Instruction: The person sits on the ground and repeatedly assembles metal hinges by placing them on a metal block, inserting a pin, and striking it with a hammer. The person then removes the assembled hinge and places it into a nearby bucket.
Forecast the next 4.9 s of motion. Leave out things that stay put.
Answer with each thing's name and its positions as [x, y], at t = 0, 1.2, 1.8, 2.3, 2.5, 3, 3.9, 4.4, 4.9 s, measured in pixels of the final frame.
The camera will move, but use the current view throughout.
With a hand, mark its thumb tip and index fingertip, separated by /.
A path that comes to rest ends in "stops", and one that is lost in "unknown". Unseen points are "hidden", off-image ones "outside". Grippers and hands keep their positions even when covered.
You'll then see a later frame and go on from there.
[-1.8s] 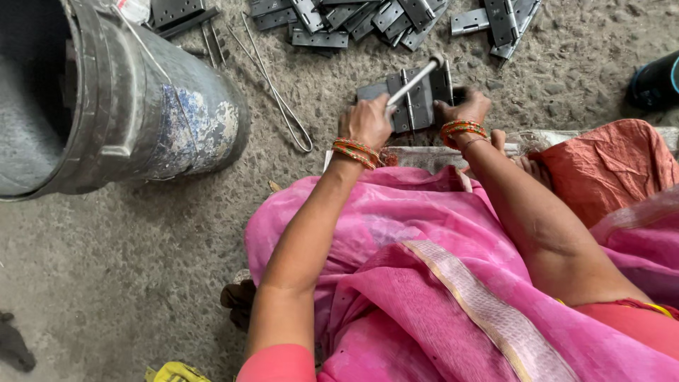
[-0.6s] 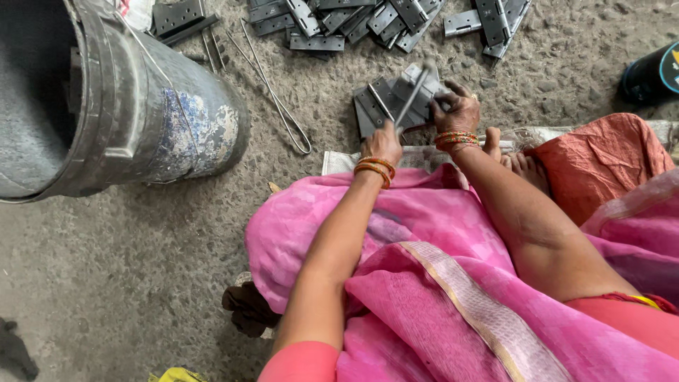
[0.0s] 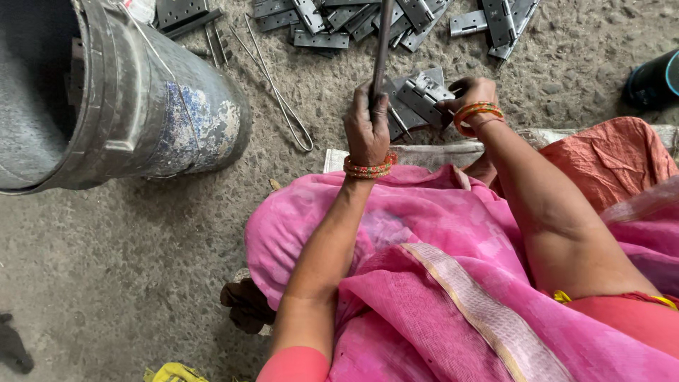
long steel bolt used as a hammer: [382, 51] [391, 111] [375, 76] [394, 17] [415, 74] [332, 16] [423, 70] [319, 96] [317, 114]
metal hinge: [426, 98] [434, 94] [434, 67] [434, 71] [437, 70] [423, 76] [424, 80] [427, 80] [487, 92]
left hand: [378, 88]/[373, 79] [381, 127]/[381, 126] [372, 99]/[369, 93] [393, 58]/[374, 23] [402, 104]/[398, 83] [355, 53]/[325, 16] [407, 100]/[402, 77] [319, 89]/[326, 93] [328, 111]/[332, 117]
right hand: [435, 99]/[448, 84] [439, 95]/[448, 91] [429, 64]/[441, 46] [421, 74]/[425, 58] [425, 75]/[432, 57] [417, 81]/[420, 61] [415, 76]/[417, 62] [419, 76]/[426, 62] [481, 84]/[507, 71]

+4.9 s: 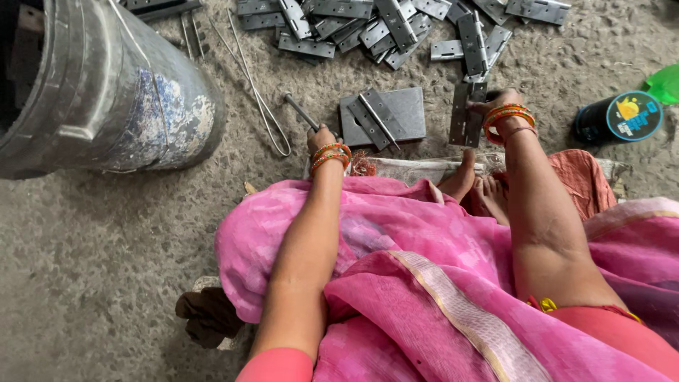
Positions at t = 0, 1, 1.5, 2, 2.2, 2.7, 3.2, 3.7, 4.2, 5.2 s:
long steel bolt used as a hammer: [308, 119] [303, 106] [302, 114] [304, 112] [304, 115] [321, 105] [400, 74] [395, 71] [385, 82] [314, 100]
metal hinge: [376, 120] [376, 120] [415, 104] [386, 110] [376, 110] [385, 106] [403, 105] [401, 110] [400, 111] [460, 99]
left hand: [320, 117]/[323, 124] [323, 94]/[324, 106] [322, 98]/[320, 111] [319, 101]/[323, 112] [315, 101]/[320, 112] [333, 101]/[338, 112] [384, 115]/[378, 105] [378, 117]/[368, 95] [371, 117]/[366, 104] [331, 110]/[318, 111]
right hand: [463, 105]/[485, 95] [344, 76]/[365, 38] [429, 51]/[441, 38] [408, 61]/[416, 45] [398, 64]/[404, 44] [391, 78]/[392, 57] [395, 95]/[392, 79] [394, 101]/[393, 94] [394, 101]/[391, 91] [452, 70]/[459, 69]

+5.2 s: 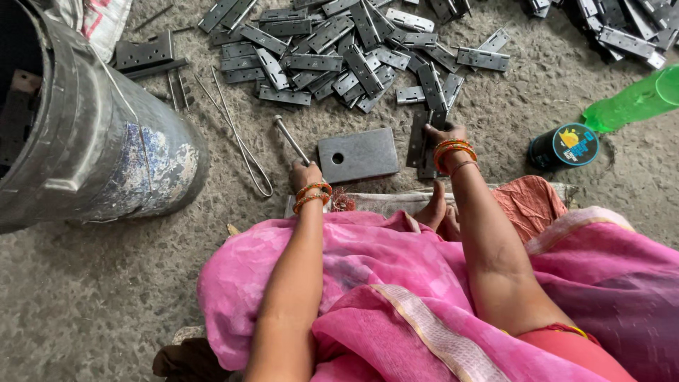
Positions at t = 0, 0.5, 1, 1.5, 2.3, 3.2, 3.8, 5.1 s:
metal hinge: [433, 88] [433, 88] [433, 88] [425, 78] [382, 128] [306, 101] [335, 131] [344, 142]
left hand: [313, 156]/[300, 157] [329, 142]/[322, 130] [358, 137]/[361, 133] [354, 129]/[358, 125] [342, 136]/[340, 133] [317, 123]/[303, 112] [338, 129]/[343, 137] [344, 161]/[334, 151]
right hand: [419, 117]/[425, 116] [435, 134]/[447, 128] [438, 91]/[450, 79] [419, 103]/[442, 78] [379, 134]/[381, 115] [372, 144]/[370, 145] stops

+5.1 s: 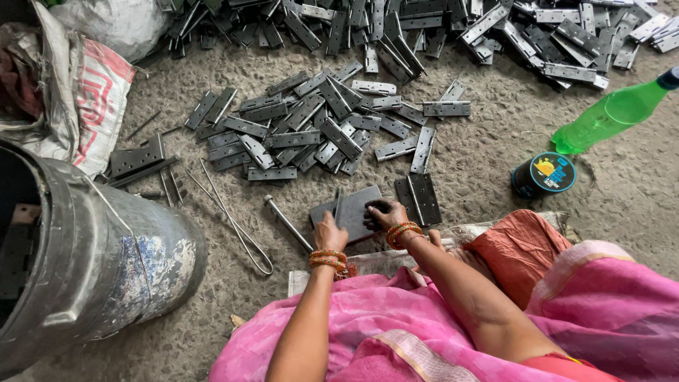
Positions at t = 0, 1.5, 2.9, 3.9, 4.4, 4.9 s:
long steel bolt used as a hammer: [290, 225] [290, 225] [290, 225] [286, 225] [286, 225] [280, 177]
metal hinge: [337, 208] [363, 202] [367, 204] [363, 207] [358, 211] [363, 207]
left hand: [340, 225]/[330, 217] [351, 209]/[348, 202] [359, 217]/[362, 204] [289, 232]/[291, 228] [303, 236]/[296, 237] [296, 202]/[295, 191]
right hand: [366, 204]/[362, 203] [361, 197]/[356, 184] [371, 201]/[361, 189] [362, 201]/[358, 193] [355, 205]/[348, 194] [356, 202]/[352, 198]

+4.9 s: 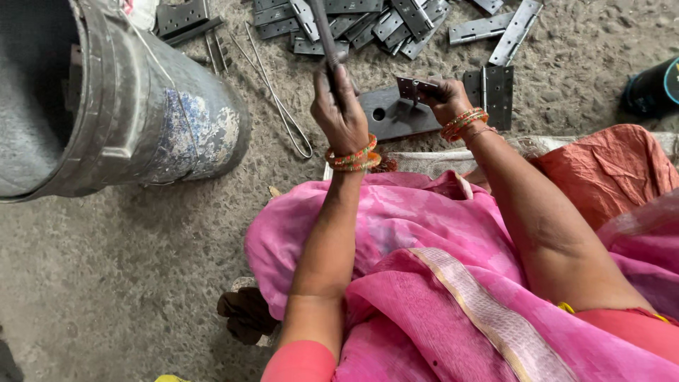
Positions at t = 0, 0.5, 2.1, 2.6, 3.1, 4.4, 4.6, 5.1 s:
long steel bolt used as a hammer: [326, 37] [387, 77] [340, 116] stops
metal hinge: [421, 90] [421, 92] [494, 98] stops
metal hinge: [516, 32] [516, 32] [554, 9] hidden hidden [384, 96] [409, 99] [436, 75]
left hand: [340, 72]/[342, 59] [383, 100]/[380, 93] [438, 74]/[424, 71] [419, 45]/[416, 47] [426, 52]/[422, 56] [392, 115]/[382, 103] [414, 119]/[405, 110] [435, 95]/[427, 93]
right hand: [412, 92]/[409, 86] [414, 92]/[410, 86] [528, 40]/[540, 33] unknown

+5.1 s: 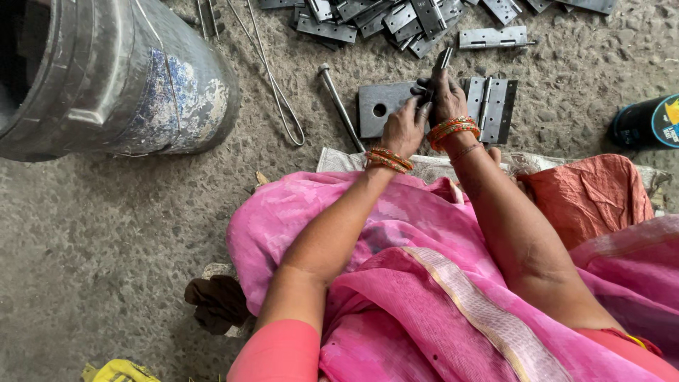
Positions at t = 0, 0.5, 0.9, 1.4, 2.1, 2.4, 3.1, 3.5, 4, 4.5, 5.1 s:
long steel bolt used as a hammer: [342, 107] [342, 107] [342, 107] [342, 107] [342, 107] [342, 107] [331, 93] [367, 41] [397, 29] [418, 80] [394, 51]
metal hinge: [437, 76] [431, 85] [426, 92] [373, 97] [459, 73] [442, 78] [432, 81] [433, 83] [427, 81] stops
left hand: [432, 95]/[424, 91] [411, 82]/[404, 72] [417, 83]/[418, 87] [375, 97]/[376, 98] [362, 75]/[361, 74] [343, 101]/[339, 101] [340, 86]/[347, 101] [381, 86]/[362, 51] [382, 61]/[383, 48] [403, 104]/[401, 87] [395, 90]/[395, 62]
right hand: [448, 54]/[426, 65] [457, 54]/[439, 76] [454, 54]/[434, 80] [465, 60]/[439, 70] [455, 58]/[465, 53] [430, 73]/[445, 60] [428, 80]/[427, 67] [423, 84]/[420, 67] [417, 83]/[418, 76] stops

